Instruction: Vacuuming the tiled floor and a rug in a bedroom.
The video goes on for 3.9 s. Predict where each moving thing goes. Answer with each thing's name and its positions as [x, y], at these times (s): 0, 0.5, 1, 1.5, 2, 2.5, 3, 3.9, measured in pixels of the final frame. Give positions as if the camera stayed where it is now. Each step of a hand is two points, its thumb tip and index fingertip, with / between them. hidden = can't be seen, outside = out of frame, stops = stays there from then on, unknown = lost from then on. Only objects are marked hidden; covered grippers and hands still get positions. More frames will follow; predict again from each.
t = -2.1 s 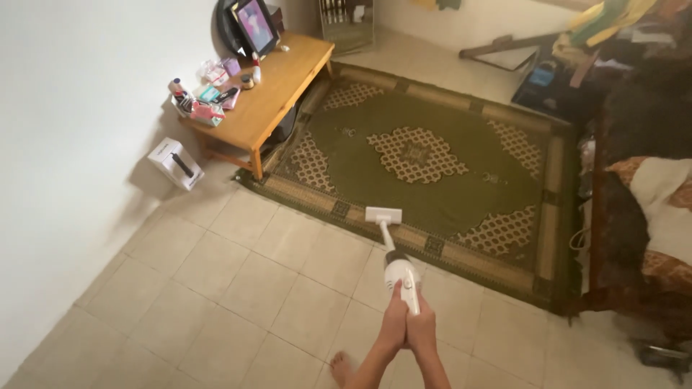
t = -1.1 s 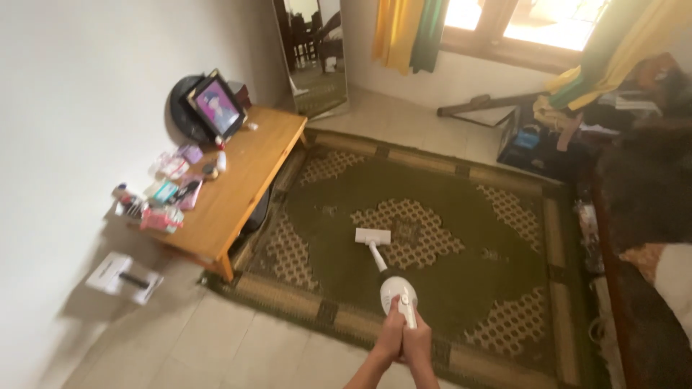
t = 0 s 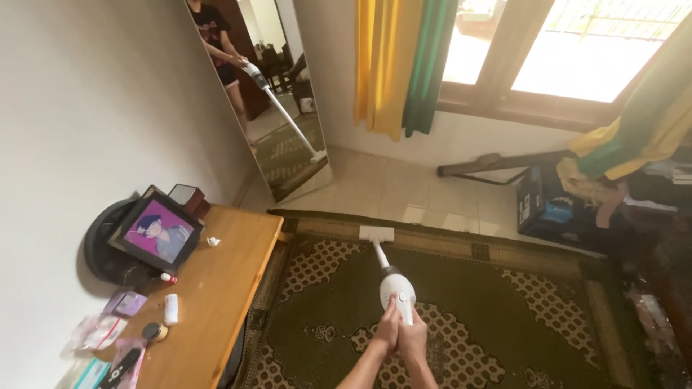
white stick vacuum cleaner: [393, 279] [397, 293] outside outside outside outside outside [358, 280]
left hand: [396, 302]/[407, 299] [400, 315]/[401, 302] outside outside outside outside outside [376, 291]/[362, 281]
right hand: [400, 315]/[409, 300] [404, 328]/[411, 311] outside outside outside outside outside [381, 296]/[380, 285]

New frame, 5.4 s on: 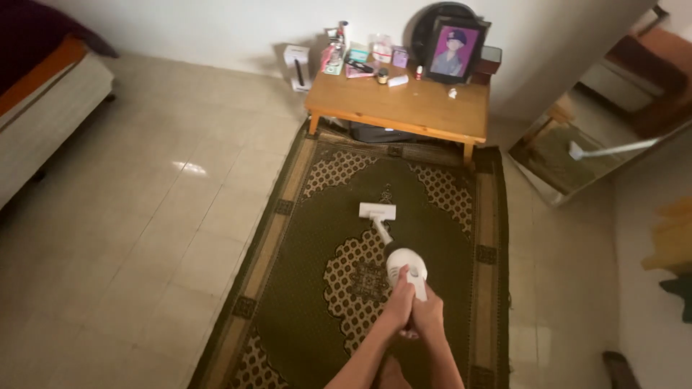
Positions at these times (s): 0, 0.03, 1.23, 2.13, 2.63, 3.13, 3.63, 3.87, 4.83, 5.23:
white stick vacuum cleaner: [399, 256] [398, 262] [357, 235] [352, 187] [388, 283] [387, 265] [330, 181] [328, 176] [362, 248] [273, 222]
left hand: [409, 286]/[406, 265] [408, 291]/[405, 270] [367, 263]/[367, 246] [351, 204]/[356, 208] [413, 300]/[400, 292] [411, 285]/[406, 281] [350, 199]/[354, 204] [349, 195]/[351, 199] [400, 260]/[372, 267] [302, 235]/[279, 236]
right hand: [412, 291]/[415, 280] [411, 296]/[415, 284] [368, 267]/[375, 254] [354, 209]/[365, 197] [411, 307]/[405, 286] [408, 292]/[406, 278] [342, 197]/[346, 190] [343, 194]/[347, 183] [397, 264]/[390, 253] [292, 242]/[294, 234]

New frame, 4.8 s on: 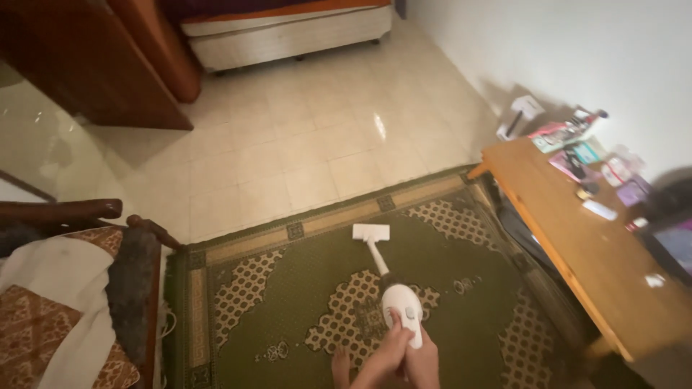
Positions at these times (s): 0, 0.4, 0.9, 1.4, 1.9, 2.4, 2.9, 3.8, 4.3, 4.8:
white stick vacuum cleaner: [395, 290] [364, 209] [357, 139] [352, 64] [344, 10] outside outside outside outside outside
left hand: [409, 331]/[388, 311] [371, 236]/[360, 221] [354, 159]/[350, 154] [342, 89]/[345, 91] [335, 18]/[339, 24] outside outside outside outside outside
right hand: [402, 329]/[409, 318] [358, 232]/[367, 229] [349, 159]/[352, 161] [333, 65]/[340, 70] [332, 14]/[337, 23] outside outside outside outside outside

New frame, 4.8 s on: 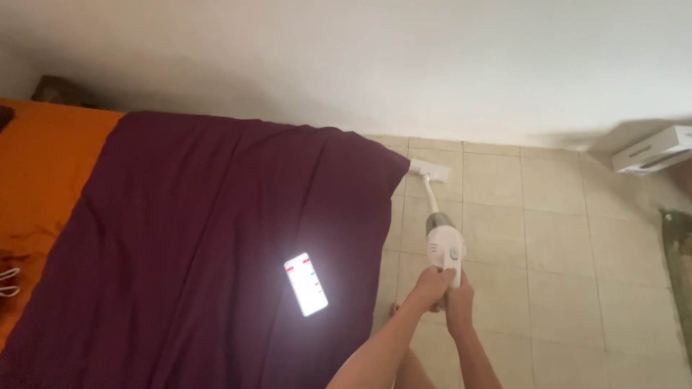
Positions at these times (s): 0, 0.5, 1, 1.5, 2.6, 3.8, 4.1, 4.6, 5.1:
white stick vacuum cleaner: [441, 230] [444, 176] [433, 272] outside [443, 330] [449, 172] [443, 252] outside outside
left hand: [455, 272]/[448, 275] [468, 208]/[442, 190] [459, 312]/[428, 285] outside [475, 387]/[437, 350] [473, 203]/[445, 187] [466, 288]/[448, 262] outside outside
right hand: [447, 274]/[447, 266] [444, 213]/[444, 210] [435, 317]/[449, 300] outside [449, 374]/[465, 347] [452, 212]/[465, 195] [449, 289]/[462, 268] outside outside

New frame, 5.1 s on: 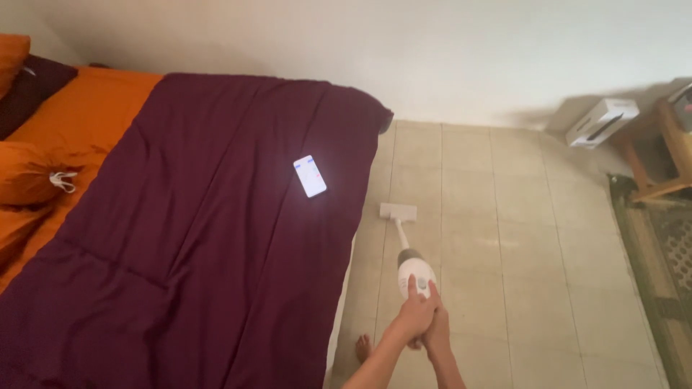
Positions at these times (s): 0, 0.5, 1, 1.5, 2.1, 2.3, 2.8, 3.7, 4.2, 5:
white stick vacuum cleaner: [412, 263] [412, 224] [420, 144] [433, 74] [431, 77] [431, 85] [413, 173] [445, 246] [457, 153] [483, 69]
left hand: [436, 296]/[406, 276] [435, 250]/[408, 236] [439, 163]/[417, 154] [450, 88]/[428, 88] [448, 89]/[429, 99] [449, 105]/[438, 113] [429, 202]/[412, 194] [458, 290]/[444, 265] [464, 180]/[452, 171] [495, 85]/[480, 85]
right hand: [421, 302]/[432, 283] [421, 258]/[432, 243] [426, 168]/[436, 161] [439, 94]/[447, 93] [438, 97]/[446, 94] [437, 108]/[449, 101] [412, 202]/[419, 190] [441, 286]/[452, 271] [446, 180]/[461, 169] [485, 89]/[496, 82]

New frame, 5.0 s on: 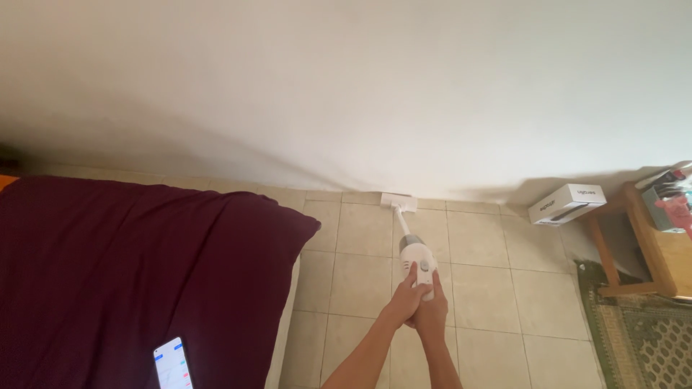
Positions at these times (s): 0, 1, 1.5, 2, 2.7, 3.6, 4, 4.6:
white stick vacuum cleaner: [414, 250] outside [312, 377] [344, 257] [327, 375] outside outside outside
left hand: [428, 287]/[412, 264] outside outside [358, 299]/[347, 274] outside/[334, 381] outside outside outside
right hand: [415, 287]/[432, 270] outside outside [350, 299]/[361, 284] outside outside outside outside

